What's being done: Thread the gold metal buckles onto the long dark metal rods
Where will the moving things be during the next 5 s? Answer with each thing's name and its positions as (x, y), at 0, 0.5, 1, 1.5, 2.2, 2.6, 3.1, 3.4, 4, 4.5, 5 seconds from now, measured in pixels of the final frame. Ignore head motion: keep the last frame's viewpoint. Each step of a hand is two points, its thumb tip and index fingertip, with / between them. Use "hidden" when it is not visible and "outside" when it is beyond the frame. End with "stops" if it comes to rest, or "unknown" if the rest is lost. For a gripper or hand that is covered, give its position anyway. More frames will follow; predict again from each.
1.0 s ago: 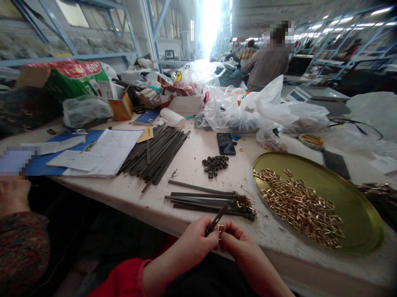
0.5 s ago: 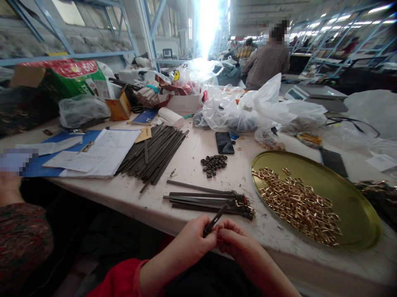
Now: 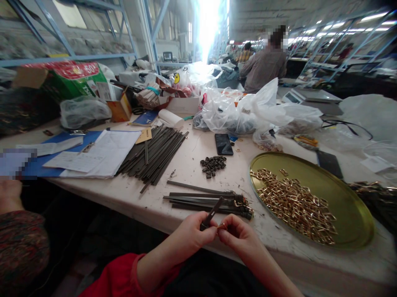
long dark strip: (211, 215) (210, 216) (210, 212) (207, 214) (213, 215) (215, 220) (211, 222) (209, 229) (208, 236) (213, 228) (209, 225)
gold metal buckle: (218, 229) (216, 230) (217, 224) (215, 234) (225, 213) (225, 213) (215, 222) (213, 230) (213, 239) (215, 228) (213, 220)
left hand: (217, 230)/(217, 231) (216, 230)/(214, 233) (217, 223)/(215, 229) (216, 226)/(214, 232) (210, 223)/(213, 230) (209, 225)/(212, 235) (215, 227)/(218, 234) (218, 230)/(214, 234) (215, 237)/(209, 242) (212, 229)/(210, 235) (216, 228)/(218, 230)
right hand: (217, 230)/(223, 232) (215, 235)/(218, 236) (214, 225)/(211, 223) (214, 232)/(209, 229) (226, 211)/(226, 210) (227, 208)/(227, 206) (216, 218)/(215, 221) (215, 225)/(214, 230) (215, 244)/(214, 242) (218, 230)/(219, 230) (219, 235)/(213, 225)

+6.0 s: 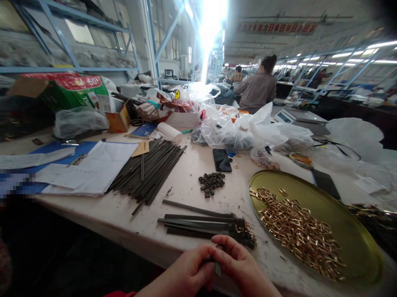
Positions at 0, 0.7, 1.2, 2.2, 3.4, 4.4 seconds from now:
long dark strip: (217, 267) (203, 222) (212, 247) (209, 262) outside (214, 275)
gold metal buckle: (211, 247) (204, 220) hidden hidden hidden (226, 275)
small dark loop: hidden (212, 201) (215, 246) (213, 254) outside (218, 275)
left hand: (220, 268)/(223, 271) (204, 221)/(204, 229) (215, 247)/(215, 256) (210, 250)/(204, 226) outside/(216, 269) (216, 278)/(208, 291)
right hand: (216, 254)/(212, 245) (213, 197)/(210, 198) (216, 239)/(215, 242) (215, 254)/(208, 240) (220, 291)/outside (230, 266)/(223, 267)

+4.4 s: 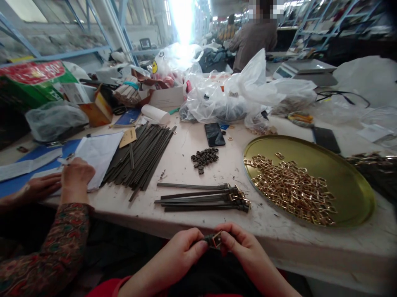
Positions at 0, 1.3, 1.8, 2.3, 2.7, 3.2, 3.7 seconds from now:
long dark strip: (207, 241) (204, 193) (191, 194) (191, 194) hidden hidden hidden
long dark strip: hidden hidden hidden (192, 203) (196, 202) (179, 191) (185, 199)
left hand: (208, 243)/(202, 254) (197, 188)/(194, 191) (133, 154)/(130, 153) (150, 178)/(156, 178) (194, 222)/(201, 222) (179, 198)/(188, 194) (181, 208)/(192, 205)
right hand: (220, 232)/(215, 233) (221, 203)/(220, 189) unknown

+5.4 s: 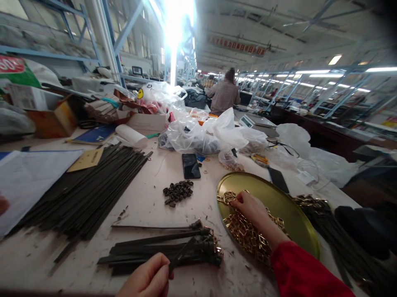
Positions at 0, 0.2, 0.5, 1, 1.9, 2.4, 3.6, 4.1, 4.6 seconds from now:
long dark strip: hidden hidden (178, 272) outside outside outside outside outside outside
gold metal buckle: hidden hidden (205, 260) outside outside outside outside outside outside
right hand: (234, 200)/(237, 201) (233, 202)/(236, 203) (209, 252)/(207, 243) outside/(180, 286) outside/(180, 279) outside/(178, 279) outside outside outside

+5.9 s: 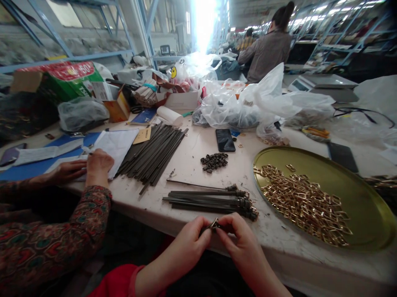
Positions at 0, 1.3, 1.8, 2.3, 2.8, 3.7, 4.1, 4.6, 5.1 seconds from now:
long dark strip: (210, 228) (211, 243) (206, 215) (205, 197) (212, 193) (218, 214) (213, 207) (214, 236) (220, 244)
gold metal buckle: (214, 224) (217, 237) (213, 217) (209, 202) hidden hidden hidden hidden (227, 236)
small dark loop: hidden hidden hidden (225, 160) (219, 190) (221, 211) (216, 207) (217, 228) (221, 236)
left hand: (211, 231)/(215, 234) (209, 241)/(212, 214) (212, 215)/(215, 220) (209, 197)/(206, 206) (213, 197)/(213, 201) (218, 217)/(220, 224) (213, 210)/(220, 204) (215, 226)/(221, 210) (218, 241)/(216, 243)
right hand: (218, 229)/(217, 229) (219, 238)/(216, 224) (211, 213)/(209, 209) (226, 162)/(223, 161) (220, 194)/(223, 194) (222, 215)/(223, 214) (216, 209)/(219, 208) (219, 224)/(211, 213) (222, 238)/(219, 228)

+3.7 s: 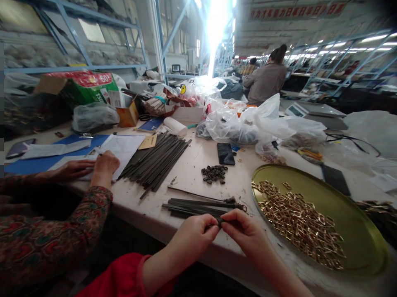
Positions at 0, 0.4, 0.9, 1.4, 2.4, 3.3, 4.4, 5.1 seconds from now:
long dark strip: (218, 222) (214, 215) (214, 243) (218, 250) (213, 252) (210, 273) (219, 203) (199, 203)
gold metal buckle: hidden hidden hidden (225, 245) (223, 253) (226, 269) hidden hidden
small dark loop: (221, 220) (216, 217) (216, 237) (220, 245) (216, 252) (214, 272) hidden hidden
left hand: (218, 226)/(219, 234) (213, 219)/(219, 214) (214, 235)/(220, 220) (216, 249)/(215, 252) (215, 257)/(212, 256) (212, 276)/(208, 269) (216, 206)/(215, 209) (176, 171)/(173, 168)
right hand: (221, 224)/(222, 224) (215, 218)/(218, 218) (218, 232)/(210, 222) (221, 245)/(218, 237) (217, 257)/(215, 254) (217, 267)/(222, 269) (227, 210)/(227, 201) (228, 216)/(231, 201)

